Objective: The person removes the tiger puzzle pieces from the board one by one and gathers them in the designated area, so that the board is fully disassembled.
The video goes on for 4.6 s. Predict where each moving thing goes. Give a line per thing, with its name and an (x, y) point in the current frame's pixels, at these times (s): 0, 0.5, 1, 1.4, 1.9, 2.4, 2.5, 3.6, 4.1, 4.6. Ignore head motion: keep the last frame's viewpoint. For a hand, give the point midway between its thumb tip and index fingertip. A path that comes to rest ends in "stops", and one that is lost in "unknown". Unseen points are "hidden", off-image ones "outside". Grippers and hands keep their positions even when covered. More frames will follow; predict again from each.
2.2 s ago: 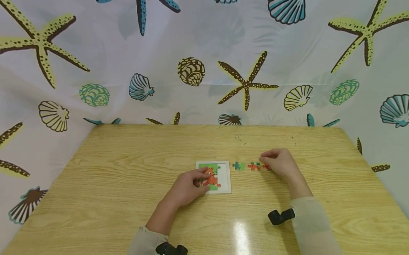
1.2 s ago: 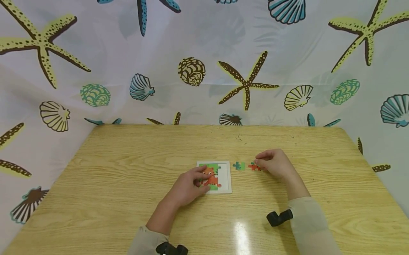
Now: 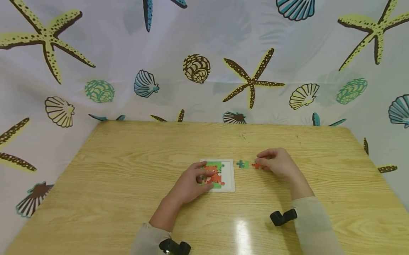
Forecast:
right hand: (240, 155) (236, 156) (230, 158) (229, 159) (223, 161) (217, 162) (216, 162) (210, 160) (208, 158) (209, 156)

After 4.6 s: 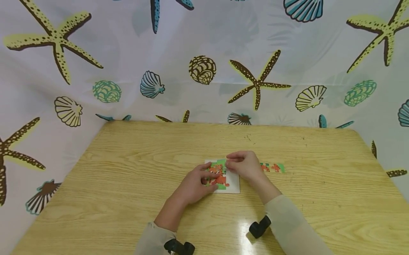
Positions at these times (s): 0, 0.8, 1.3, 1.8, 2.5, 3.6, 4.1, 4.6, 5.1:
green edge puzzle piece with tiger ear: (222, 163) (225, 167) (232, 168) (237, 169) (243, 172) (249, 177) stops
right hand: (213, 157) (217, 160) (223, 162) (228, 163) (233, 166) (237, 171) stops

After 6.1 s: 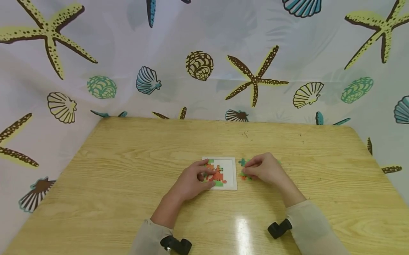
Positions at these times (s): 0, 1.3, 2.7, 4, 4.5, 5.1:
right hand: (229, 166) (216, 163) (211, 163) (211, 164) (212, 162) (215, 160)

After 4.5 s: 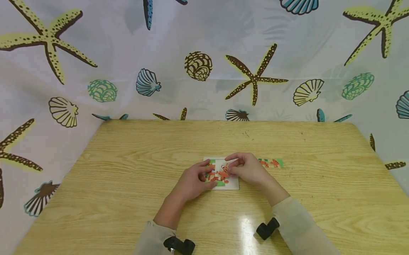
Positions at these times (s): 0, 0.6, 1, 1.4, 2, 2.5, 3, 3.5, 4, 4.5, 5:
orange tiger face puzzle piece: (224, 170) (228, 169) (232, 168) (235, 168) (240, 170) (244, 170) (249, 170) (256, 168) (258, 169) (262, 169) (263, 169)
right hand: (213, 162) (216, 160) (220, 159) (223, 160) (228, 163) (232, 163) (237, 162) (243, 161) (245, 162) (248, 163) (249, 163)

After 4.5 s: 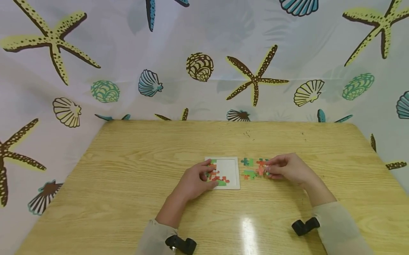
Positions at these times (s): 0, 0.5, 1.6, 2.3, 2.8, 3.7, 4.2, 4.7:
right hand: (249, 163) (250, 163) (252, 166) (252, 165) (249, 166) (241, 168) (237, 171) (234, 172)

